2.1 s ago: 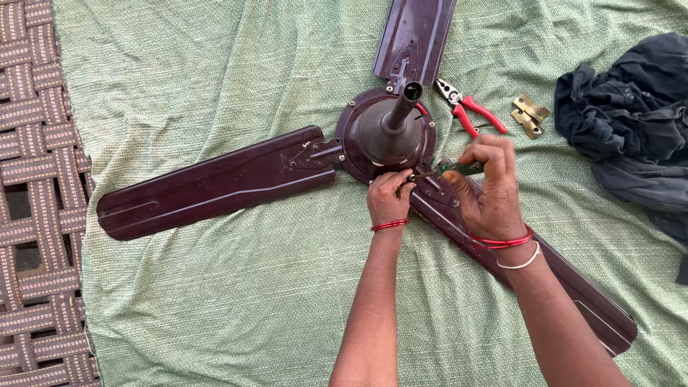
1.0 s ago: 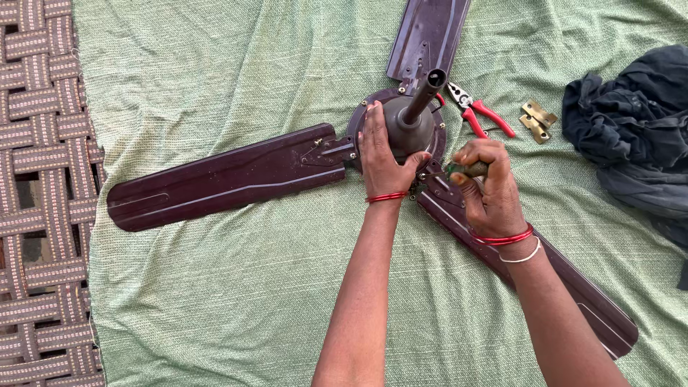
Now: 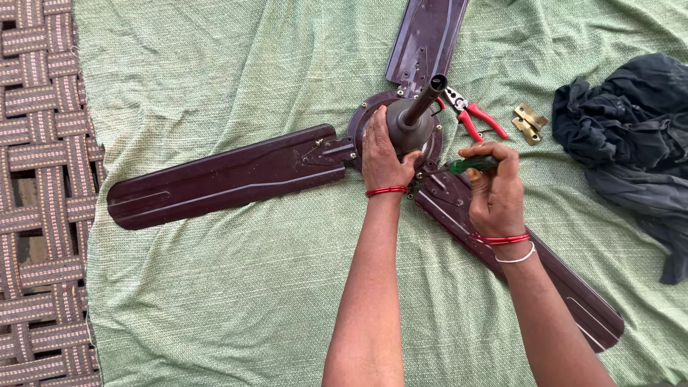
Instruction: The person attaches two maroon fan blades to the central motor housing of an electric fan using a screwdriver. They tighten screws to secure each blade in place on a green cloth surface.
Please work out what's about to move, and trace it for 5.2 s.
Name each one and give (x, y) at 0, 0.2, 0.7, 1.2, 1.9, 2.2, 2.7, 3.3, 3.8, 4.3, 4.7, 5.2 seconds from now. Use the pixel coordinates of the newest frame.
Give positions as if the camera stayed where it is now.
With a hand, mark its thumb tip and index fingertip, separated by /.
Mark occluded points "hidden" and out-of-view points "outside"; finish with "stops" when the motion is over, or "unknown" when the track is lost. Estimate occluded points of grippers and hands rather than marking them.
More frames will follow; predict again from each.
green-handled screwdriver: (459, 167) (454, 170) (448, 179) (445, 178) (447, 183) (452, 175) (459, 177) (458, 180) (455, 176) (453, 176) (451, 174) (462, 170)
left hand: (422, 153)/(382, 106) (419, 154)/(380, 107) (419, 155)/(380, 109) (419, 155)/(382, 108) (421, 154)/(383, 108) (421, 154)/(383, 108) (421, 156)/(383, 110) (422, 157)/(384, 110) (419, 155)/(384, 109) (419, 156)/(384, 109) (421, 156)/(384, 107) (403, 170)/(391, 159)
right hand: (463, 165)/(478, 151) (454, 167)/(471, 154) (442, 175)/(460, 164) (450, 182)/(453, 170) (441, 183)/(464, 172) (455, 173)/(468, 162) (460, 168)/(476, 163) (456, 176)/(473, 168) (448, 176)/(465, 164) (448, 178)/(469, 164) (448, 178)/(456, 161) (462, 171)/(472, 152)

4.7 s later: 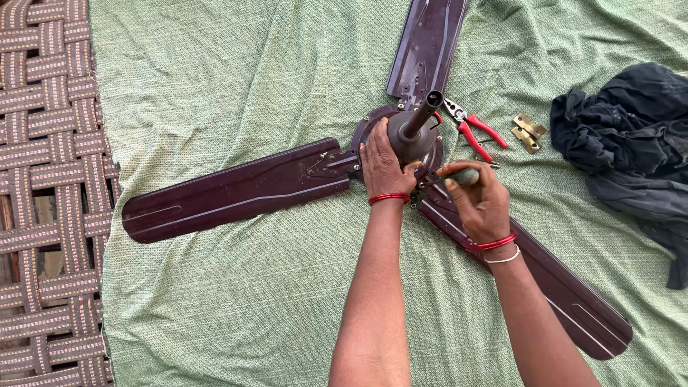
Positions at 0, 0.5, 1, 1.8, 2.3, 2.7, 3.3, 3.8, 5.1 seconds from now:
green-handled screwdriver: (450, 180) (460, 175) (456, 183) (465, 180) (456, 183) stops
left hand: (421, 165)/(383, 118) (404, 179)/(392, 167) (427, 194)/(416, 184) stops
right hand: (447, 183)/(454, 167) (460, 176)/(470, 158) (446, 189)/(471, 173) (459, 180)/(470, 169) (441, 184)/(458, 173) (447, 188)/(450, 175) (450, 189)/(450, 165) (455, 183)/(462, 165) (450, 191)/(456, 171)

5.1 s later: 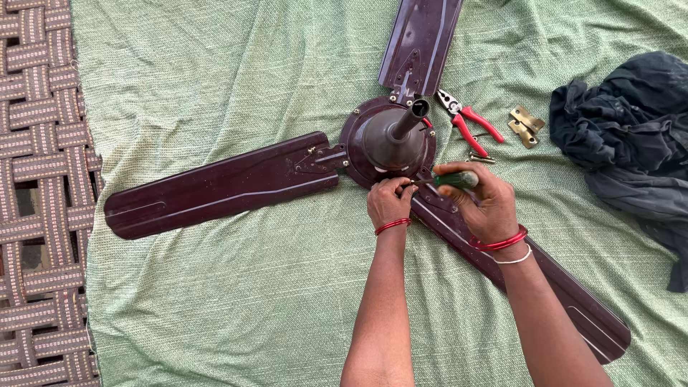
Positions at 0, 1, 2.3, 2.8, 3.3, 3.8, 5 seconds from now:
left hand: (415, 190)/(406, 184) (415, 191)/(406, 186) (414, 193)/(405, 185) (410, 167)/(371, 161) (414, 166)/(365, 134) (413, 170)/(370, 127) (415, 199)/(413, 176)
right hand: (438, 193)/(445, 171) (438, 191)/(443, 174) (428, 184)/(436, 170) (438, 178)/(456, 166) (440, 188)/(439, 176) (428, 186)/(437, 175) (421, 183)/(425, 185)

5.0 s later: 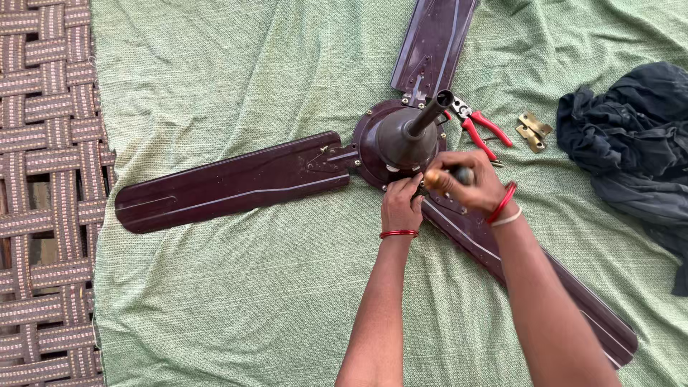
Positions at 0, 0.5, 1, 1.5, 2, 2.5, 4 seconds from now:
green-handled screwdriver: (449, 176) (451, 174) (509, 206) (425, 235) (384, 228) (364, 225) (364, 225)
left hand: (421, 196)/(420, 173) (416, 197)/(418, 173) (403, 191)/(414, 174) (412, 232)/(424, 223) (375, 234)/(388, 220) (396, 204)/(400, 191) (419, 182)/(421, 175)
right hand: (430, 176)/(433, 180) (443, 147)/(438, 177) (504, 180)/(495, 206) (466, 216)/(459, 223) (411, 216)/(414, 210) (412, 197)/(414, 198) (439, 185)/(445, 180)

